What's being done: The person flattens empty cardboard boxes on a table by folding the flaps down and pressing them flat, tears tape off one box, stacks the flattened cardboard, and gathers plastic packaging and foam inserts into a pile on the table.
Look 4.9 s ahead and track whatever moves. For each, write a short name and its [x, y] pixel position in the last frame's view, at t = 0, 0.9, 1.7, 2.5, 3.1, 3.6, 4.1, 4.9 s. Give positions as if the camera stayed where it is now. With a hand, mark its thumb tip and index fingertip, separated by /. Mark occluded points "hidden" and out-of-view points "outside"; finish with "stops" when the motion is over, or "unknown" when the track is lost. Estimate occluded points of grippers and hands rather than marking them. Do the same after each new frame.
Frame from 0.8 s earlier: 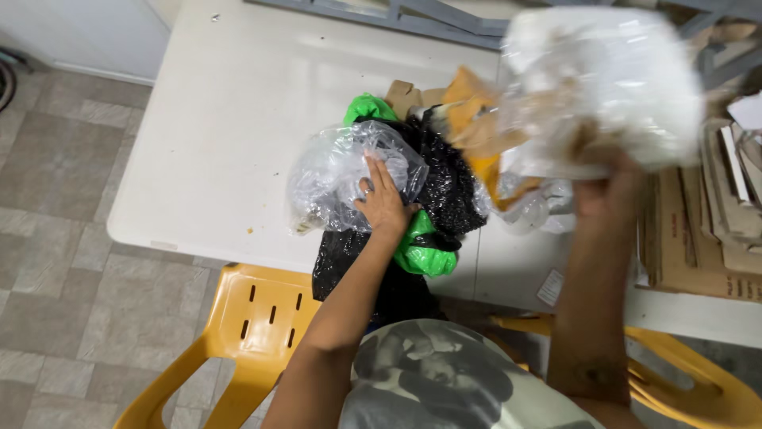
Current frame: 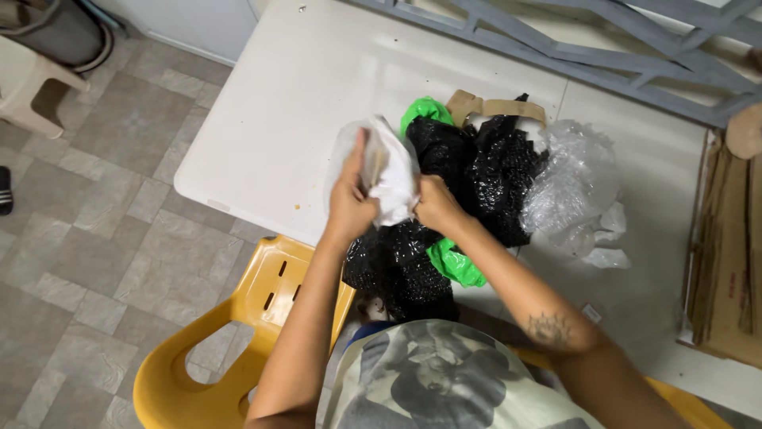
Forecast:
clear plastic bag with paper scraps: [375, 170] [371, 163] [374, 141] [355, 165] [363, 171] [368, 176] [384, 183] [429, 182]
brown cardboard strip: [494, 107] [494, 107] [460, 65] [363, 187] [377, 206] [384, 206] [376, 206] [472, 220]
clear bubble wrap: [571, 191] [571, 191] [571, 191] [571, 191] [571, 191] [571, 191] [571, 191] [637, 182]
left hand: [376, 197]/[361, 128] [350, 167]/[333, 95] [369, 182]/[345, 117] [343, 194]/[303, 144] [341, 204]/[304, 151] [351, 209]/[317, 153] [367, 219]/[350, 162] [437, 202]/[417, 151]
right hand: [407, 195]/[398, 189] [439, 152]/[432, 146] [482, 117]/[474, 109] [383, 200]/[379, 187] [387, 247]/[415, 234] [397, 229]/[413, 213] [374, 201]/[375, 201] [570, 225]/[626, 213]

